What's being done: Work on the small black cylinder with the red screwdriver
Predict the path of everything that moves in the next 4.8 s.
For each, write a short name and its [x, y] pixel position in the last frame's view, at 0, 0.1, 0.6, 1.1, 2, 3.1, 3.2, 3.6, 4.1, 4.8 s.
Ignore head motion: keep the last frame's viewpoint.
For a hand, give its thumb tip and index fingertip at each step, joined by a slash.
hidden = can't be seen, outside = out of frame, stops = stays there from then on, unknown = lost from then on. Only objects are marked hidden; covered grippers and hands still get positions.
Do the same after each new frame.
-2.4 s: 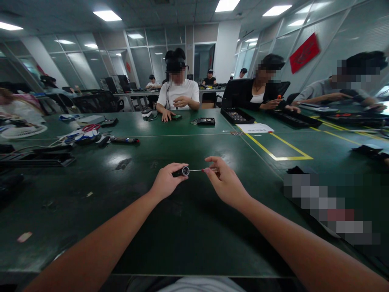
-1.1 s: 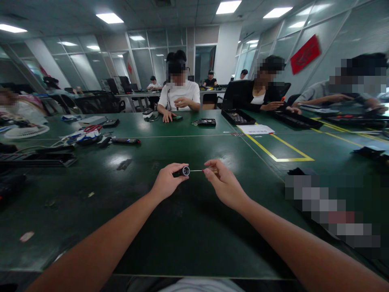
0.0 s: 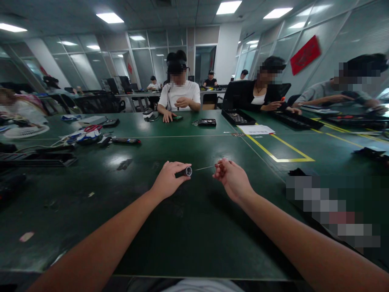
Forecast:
red screwdriver: [213, 166] [211, 166] [208, 167] [208, 168] [210, 167] [208, 167] [207, 169] stops
right hand: [220, 156]/[219, 163] [219, 156]/[217, 161] [212, 162]/[209, 164] [214, 164]/[210, 164] [218, 156]/[216, 162] [214, 162]/[212, 164] [212, 165]/[209, 166] [209, 167]/[203, 168] [210, 166]/[203, 165] [211, 166]/[211, 163]

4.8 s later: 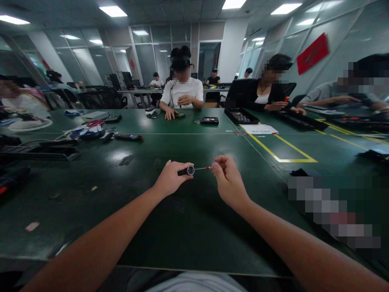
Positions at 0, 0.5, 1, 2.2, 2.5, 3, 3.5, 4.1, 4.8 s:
right hand: [214, 163]/[213, 161] [224, 154]/[220, 160] [215, 161]/[211, 163] [215, 162]/[214, 157] [214, 160]/[212, 164] [219, 155]/[217, 161] [217, 159]/[215, 162] [216, 160]/[210, 162] [215, 162]/[209, 162]

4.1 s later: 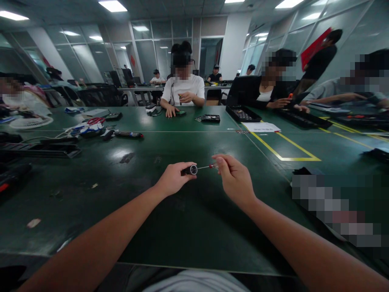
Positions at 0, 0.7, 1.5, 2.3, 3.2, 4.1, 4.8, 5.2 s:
right hand: [218, 158]/[212, 160] [216, 160]/[211, 160] [224, 152]/[222, 158] [218, 158]/[215, 160] [217, 160]/[214, 156] [220, 154]/[216, 158] [218, 160]/[212, 158] [216, 162]/[210, 158]

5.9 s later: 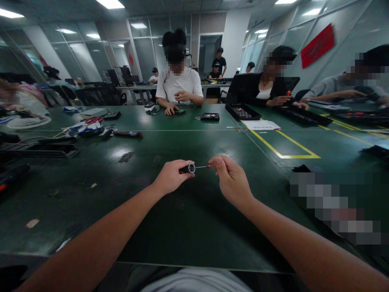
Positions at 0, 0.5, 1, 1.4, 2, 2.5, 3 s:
small black cylinder with silver rim: [188, 169] [186, 167] [186, 168] [186, 167] [195, 183] [198, 186] [188, 182]
red screwdriver: [208, 166] [208, 162] [213, 163] [214, 160] [220, 154] [219, 155] [217, 157]
small round metal insert: [191, 168] [190, 166] [194, 170] [205, 186] [205, 186] [202, 184] [192, 180]
left hand: [194, 176]/[196, 165] [193, 174]/[195, 164] [191, 173]/[194, 163] [191, 171]/[192, 160] [207, 189]/[201, 187] [206, 191]/[204, 188] [198, 186]/[196, 184]
right hand: [216, 159]/[208, 165] [214, 158]/[211, 159] [223, 149]/[220, 157] [226, 149]/[221, 155] [236, 145]/[229, 149] [233, 146]/[227, 150] [230, 147]/[224, 151]

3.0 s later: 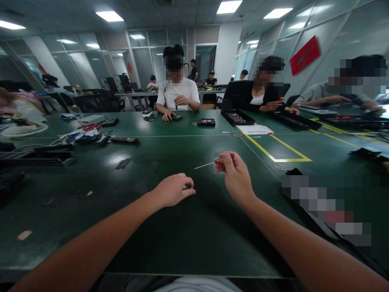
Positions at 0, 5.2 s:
red screwdriver: [212, 163] [206, 170]
right hand: [224, 153]/[219, 157] [212, 159]/[209, 165]

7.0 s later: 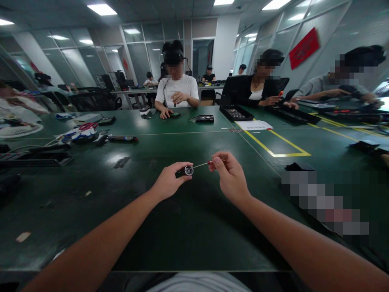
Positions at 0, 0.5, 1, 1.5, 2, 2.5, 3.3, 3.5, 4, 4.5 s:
right hand: [213, 158]/[211, 160] [211, 162]/[209, 161] [211, 161]/[209, 161] [210, 162]/[205, 162] [214, 159]/[207, 160] [211, 162]/[205, 159] stops

